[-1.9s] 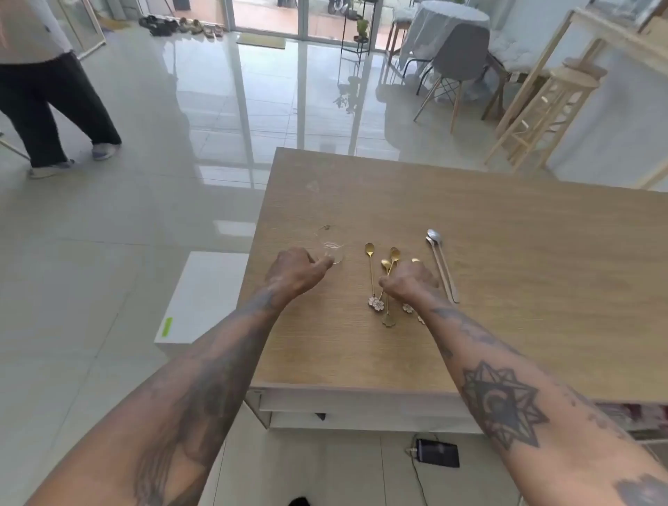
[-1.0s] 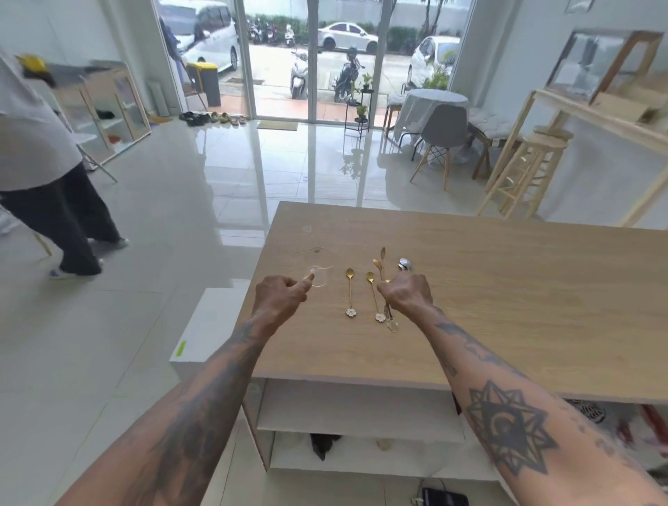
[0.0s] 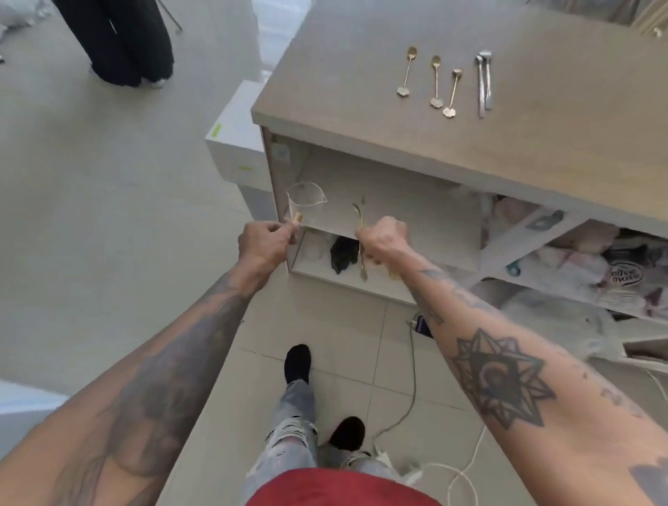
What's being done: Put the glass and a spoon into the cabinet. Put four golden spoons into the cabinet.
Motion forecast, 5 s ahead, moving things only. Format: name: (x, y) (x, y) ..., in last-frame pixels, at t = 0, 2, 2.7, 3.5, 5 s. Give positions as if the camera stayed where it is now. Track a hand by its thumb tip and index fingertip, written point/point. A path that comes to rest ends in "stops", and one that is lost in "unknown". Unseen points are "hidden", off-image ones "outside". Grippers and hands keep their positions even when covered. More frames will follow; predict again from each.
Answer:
small glass cup with wooden handle: (305, 201) hidden hidden hidden (325, 173)
first bunch of golden flower spoons: (361, 240) hidden hidden hidden (349, 190)
second bunch of golden flower spoons: (422, 77) (422, 77) (427, 74) (407, 34) (332, 225)
golden flower spoon: (453, 93) (453, 93) (455, 89) (482, 45) (384, 227)
left hand: (301, 217)/(299, 238) (247, 49)/(245, 60) (446, 57)/(415, 79) (415, 33)/(408, 38) (333, 221)/(331, 230)
right hand: (359, 228)/(365, 245) (539, 157)/(535, 174) (460, 76)/(460, 88) (484, 40)/(490, 47) (385, 221)/(385, 232)

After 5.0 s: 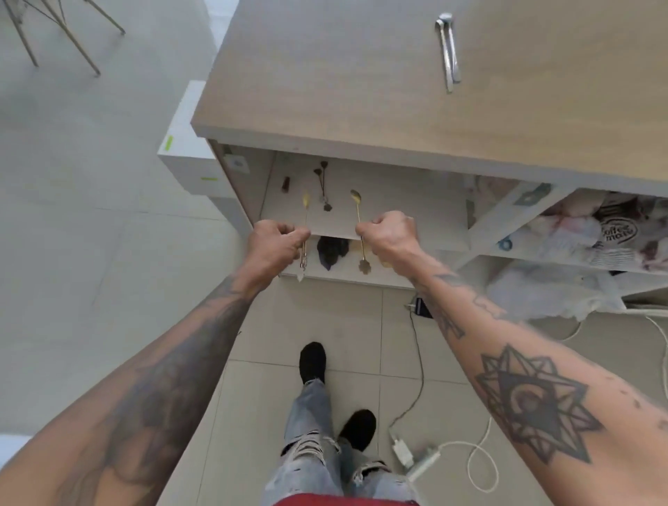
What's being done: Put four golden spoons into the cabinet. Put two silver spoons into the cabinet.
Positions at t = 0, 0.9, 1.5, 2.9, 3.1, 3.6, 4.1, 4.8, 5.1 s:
second bunch of golden flower spoons: (304, 238) (311, 192) (308, 187) stops
golden flower spoon: (360, 232) (339, 185) stops
slim long silver spoon: (445, 55) (445, 55) (445, 55) (445, 55) (445, 55) (445, 58) (425, 45) (297, 136) (283, 222)
long silver spoon with round bowl: (452, 47) (452, 47) (452, 47) (452, 47) (452, 47) (454, 50) (487, 45) (359, 159) (335, 235)
left hand: (304, 232)/(303, 244) (308, 185)/(302, 187) (306, 200)/(312, 201) (426, 40)/(422, 54) (434, 42)/(429, 56) (451, 47)/(447, 53) (429, 39)/(426, 46) (299, 133)/(295, 146) (286, 222)/(280, 231)
right hand: (360, 225)/(362, 237) (348, 188)/(345, 193) (364, 192)/(365, 200) (488, 27)/(493, 29) (468, 25)/(471, 33) (458, 23)/(460, 26) (492, 27)/(496, 21) (354, 140)/(360, 140) (328, 222)/(331, 223)

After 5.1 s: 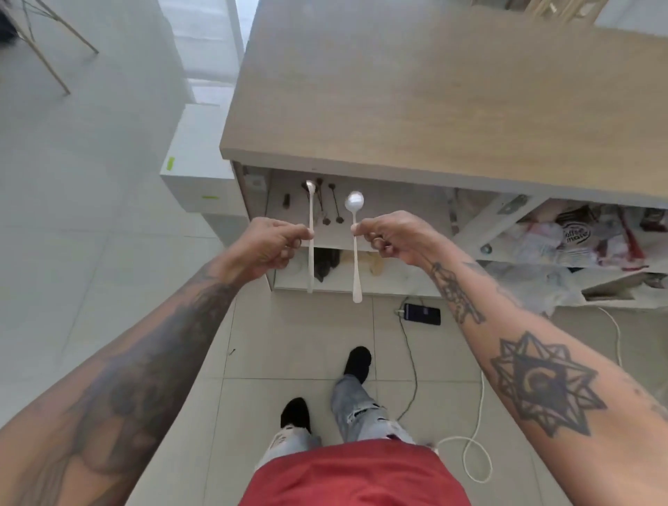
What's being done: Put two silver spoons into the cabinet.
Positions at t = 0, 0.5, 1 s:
slim long silver spoon: (311, 236) (316, 230) (314, 207)
long silver spoon with round bowl: (356, 245) (343, 241) (328, 208)
left hand: (314, 235)/(311, 243) (316, 233)/(312, 237) (313, 211)/(311, 212)
right hand: (352, 234)/(354, 235) (341, 236)/(348, 236) (327, 203)/(332, 202)

